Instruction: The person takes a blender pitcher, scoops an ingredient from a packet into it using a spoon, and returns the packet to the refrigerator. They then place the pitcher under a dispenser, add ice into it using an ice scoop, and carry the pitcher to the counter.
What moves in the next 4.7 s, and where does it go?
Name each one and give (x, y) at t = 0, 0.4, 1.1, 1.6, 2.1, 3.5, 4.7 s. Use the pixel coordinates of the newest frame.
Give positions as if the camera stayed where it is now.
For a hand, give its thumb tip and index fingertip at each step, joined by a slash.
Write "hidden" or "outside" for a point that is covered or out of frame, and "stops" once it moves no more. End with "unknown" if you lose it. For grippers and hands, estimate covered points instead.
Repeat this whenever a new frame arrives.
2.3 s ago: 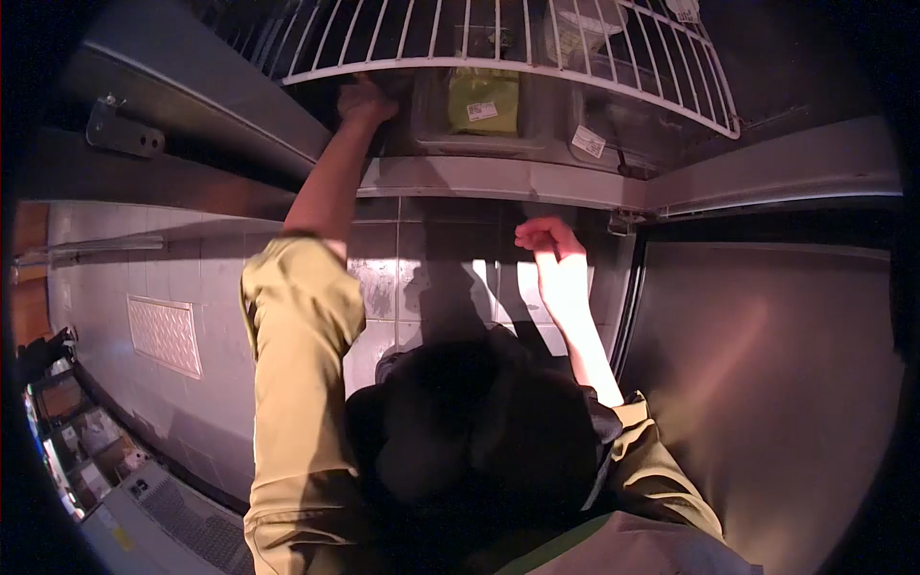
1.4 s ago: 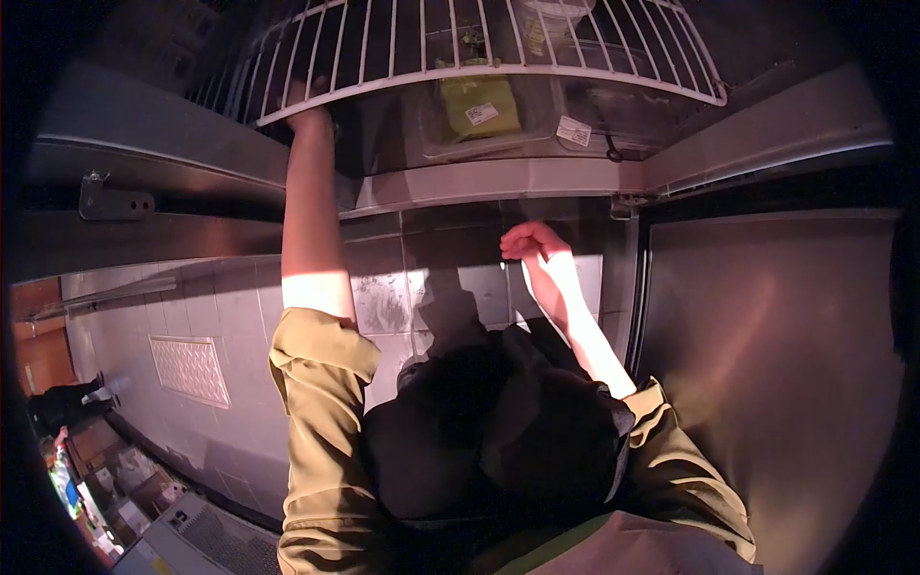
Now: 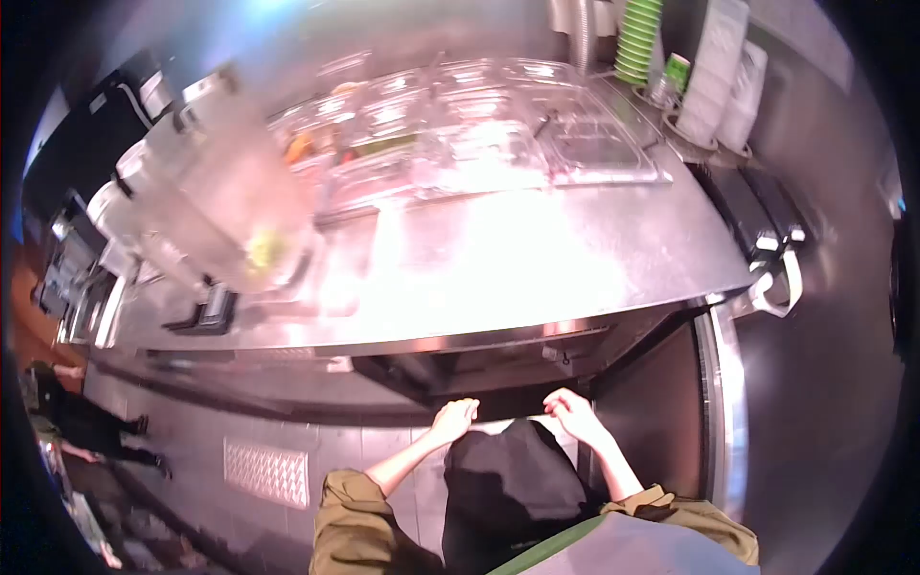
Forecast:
clear blender pitcher: (230, 194) (230, 194) (228, 180) (146, 166) (56, 278) (110, 261) (107, 261)
stainless steel refrigerator door: (668, 417) (668, 417) (582, 451) (560, 374) hidden hidden hidden
left hand: (477, 399)/(470, 411) (183, 395)/(201, 407) (172, 224)/(181, 216) (102, 225)/(109, 216) (46, 315)/(47, 308) (102, 278)/(103, 280) (100, 289)/(103, 285)
right hand: (556, 401)/(551, 400) (727, 499)/(776, 455) (545, 502)/(572, 509) (426, 391)/(425, 403) (244, 372)/(247, 384) (63, 259)/(64, 252) (128, 387)/(132, 392)

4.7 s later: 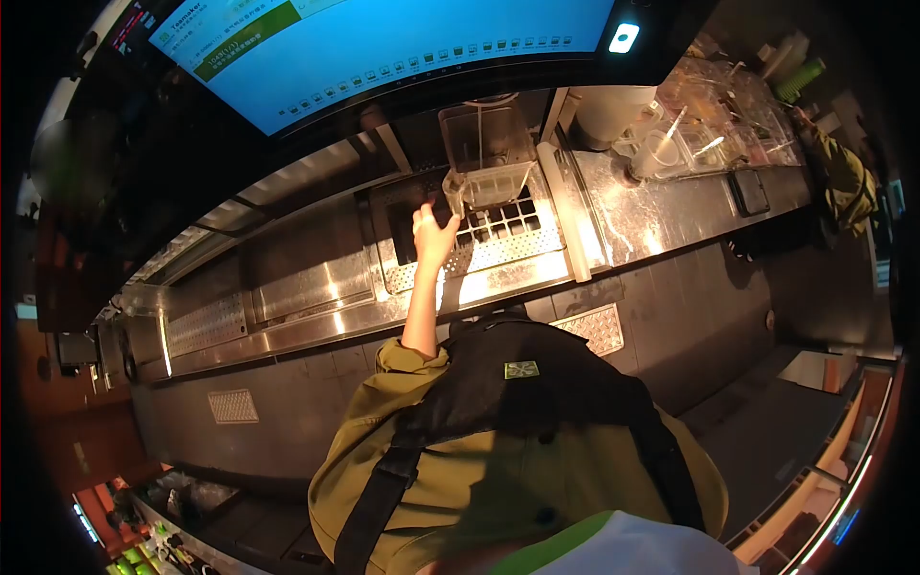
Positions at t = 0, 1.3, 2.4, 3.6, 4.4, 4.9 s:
clear blender pitcher: (486, 152) (486, 152) (486, 152) (488, 154) (488, 163) (311, 253)
left hand: (458, 219)/(434, 209) (332, 256)/(379, 221) (368, 247)/(405, 231) (467, 191)/(464, 187) (469, 193)/(465, 183) (308, 305)/(295, 300)
right hand: (565, 337)/(563, 340) (538, 321)/(532, 324) (533, 332)/(529, 334) (562, 329)/(558, 330) (571, 313)/(566, 316) (521, 316)/(522, 321)

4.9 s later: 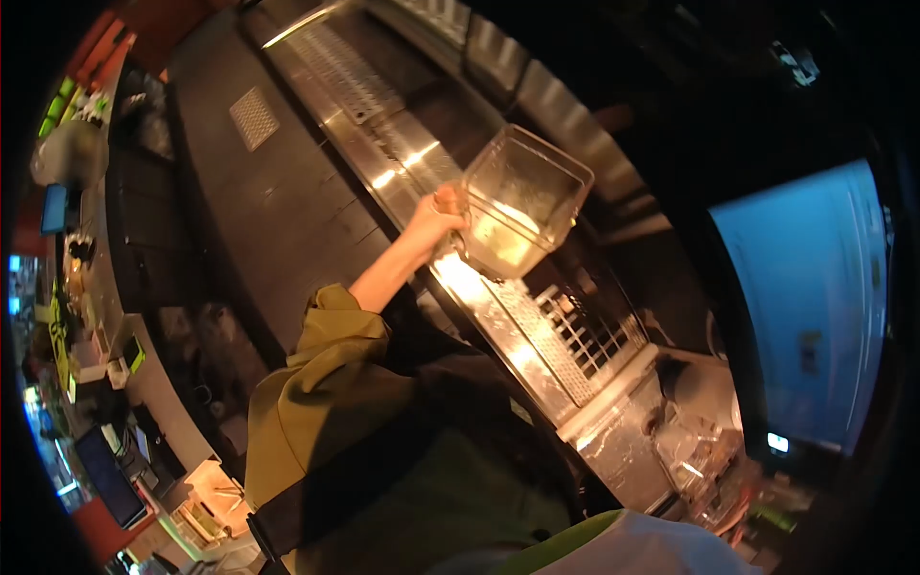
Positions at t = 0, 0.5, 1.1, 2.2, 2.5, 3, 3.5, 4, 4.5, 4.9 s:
clear blender pitcher: (520, 201) (321, 54) (328, 67) (328, 73) (327, 71) (325, 79) (317, 81) stops
metal ice scoop: hidden hidden hidden hidden (410, 155) (410, 159) (407, 158) (474, 185) (487, 173) (466, 162)
steel ice bin lid: (452, 159) (435, 149) (458, 147) hidden hidden hidden hidden hidden hidden hidden
left hand: (465, 221)/(461, 201) (297, 88)/(287, 90) (312, 99)/(299, 101) (309, 93)/(303, 93) (308, 89)/(305, 90) (313, 74)/(300, 72) (282, 124)/(280, 122) (295, 160)/(295, 159) (300, 166)/(302, 165) (312, 183)/(313, 182)
right hand: (512, 403)/(505, 404) (436, 210)/(439, 220) (450, 198)/(460, 203) (418, 160)/(425, 153) (411, 164)/(418, 167) (413, 163)/(419, 164) (411, 164)/(417, 166) (483, 179)/(489, 179) (493, 168)/(501, 170) (475, 180)/(481, 178)

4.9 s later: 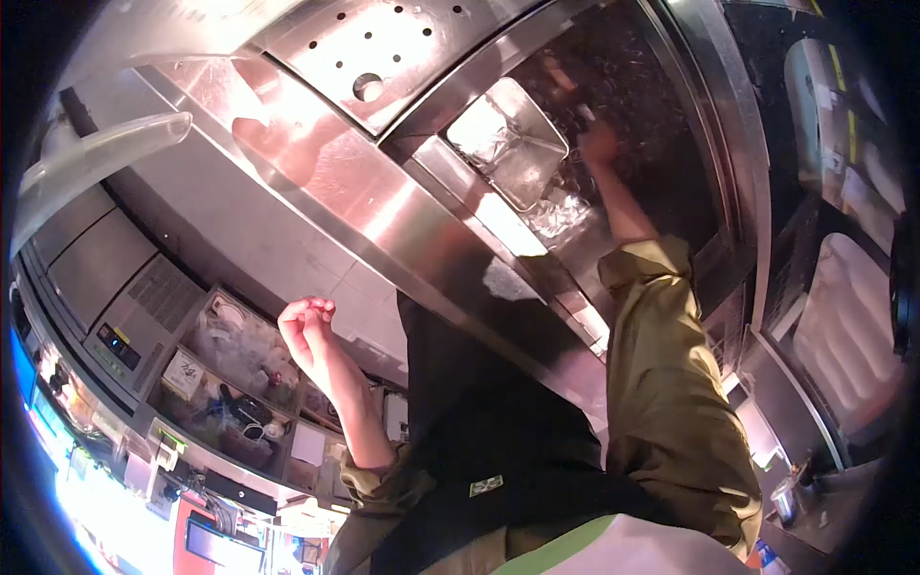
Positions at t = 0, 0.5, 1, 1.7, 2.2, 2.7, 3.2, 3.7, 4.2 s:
metal ice scoop: (566, 86) (622, 78) (547, 110) (578, 112) (628, 142) hidden hidden (892, 225) (636, 152)
left hand: (309, 309)/(308, 304) (337, 306)/(339, 300) (347, 291)/(351, 283) (87, 324)/(47, 309) unknown
right hand: (587, 128)/(594, 121) (635, 125)/(640, 119) (565, 132)/(564, 122) (591, 186)/(582, 172) (631, 217)/(626, 211) (850, 460)/(847, 425) unknown

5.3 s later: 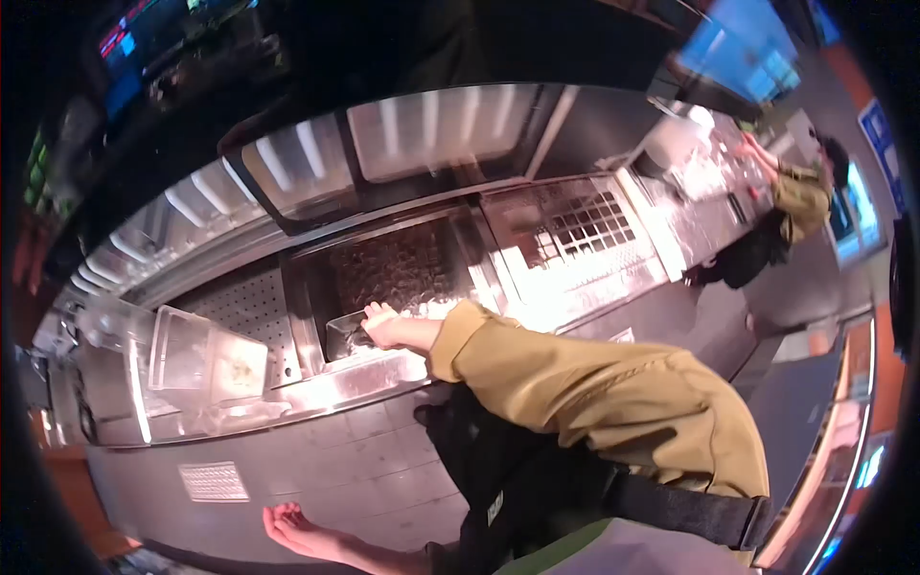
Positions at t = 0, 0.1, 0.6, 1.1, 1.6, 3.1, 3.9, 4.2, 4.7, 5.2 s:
clear blender pitcher: (208, 359) (208, 359) (208, 359) (208, 359) (208, 359) (208, 359) (208, 359) (208, 359) (195, 375) (200, 353)
metal ice scoop: hidden hidden hidden hidden hidden (359, 334) (371, 276) (374, 304) (360, 268) (262, 230)
left hand: (275, 520)/(265, 507) (284, 541)/(273, 527) unknown
right hand: (376, 334)/(373, 326) (377, 347)/(372, 340) (596, 351)/(600, 362) (630, 375)/(625, 383) (609, 360)/(605, 365) (366, 318)/(363, 315) (402, 276)/(403, 272) (400, 292)/(395, 291) (407, 278)/(400, 279) (310, 223)/(307, 220)

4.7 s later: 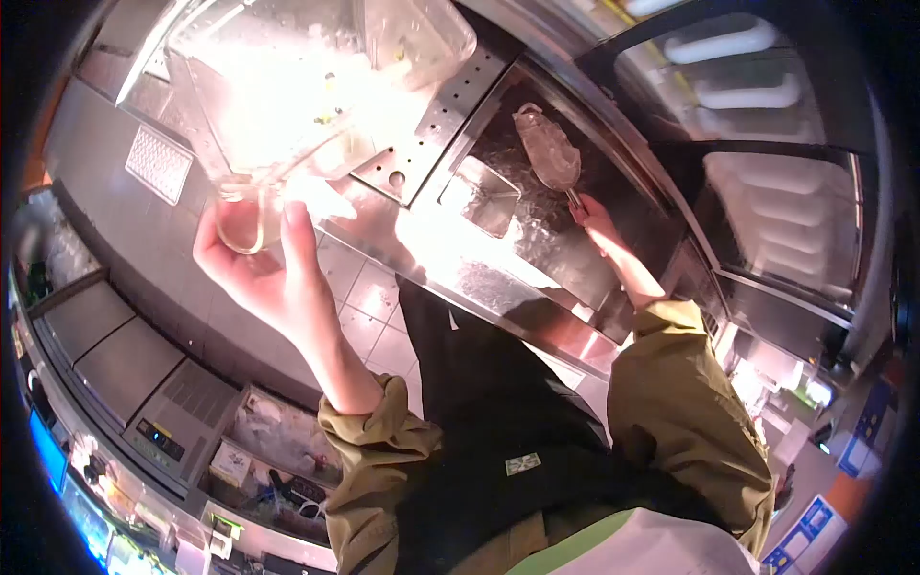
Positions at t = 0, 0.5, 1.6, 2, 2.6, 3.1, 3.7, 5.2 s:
clear blender pitcher: (280, 93) (338, 63) (293, 157) (257, 161) (257, 161) (257, 161) (257, 161) (327, 88)
metal ice scoop: (548, 149) (685, 97) (549, 200) (530, 187) (523, 145) (499, 162) (601, 171) (629, 256)
left hand: (297, 204)/(219, 201) (331, 183)/(255, 179) (326, 151)/(246, 160) (354, 359)/(332, 351) (378, 393)/(371, 382) (369, 358)/(364, 346) (299, 343)/(298, 325) (314, 107)/(285, 113)
right hand: (575, 212)/(568, 205) (763, 240)/(740, 197) (580, 223)/(578, 229) (556, 195)/(558, 199) (536, 166)/(543, 165) (527, 197)/(517, 195) (627, 241)/(615, 225) (679, 305)/(664, 307)

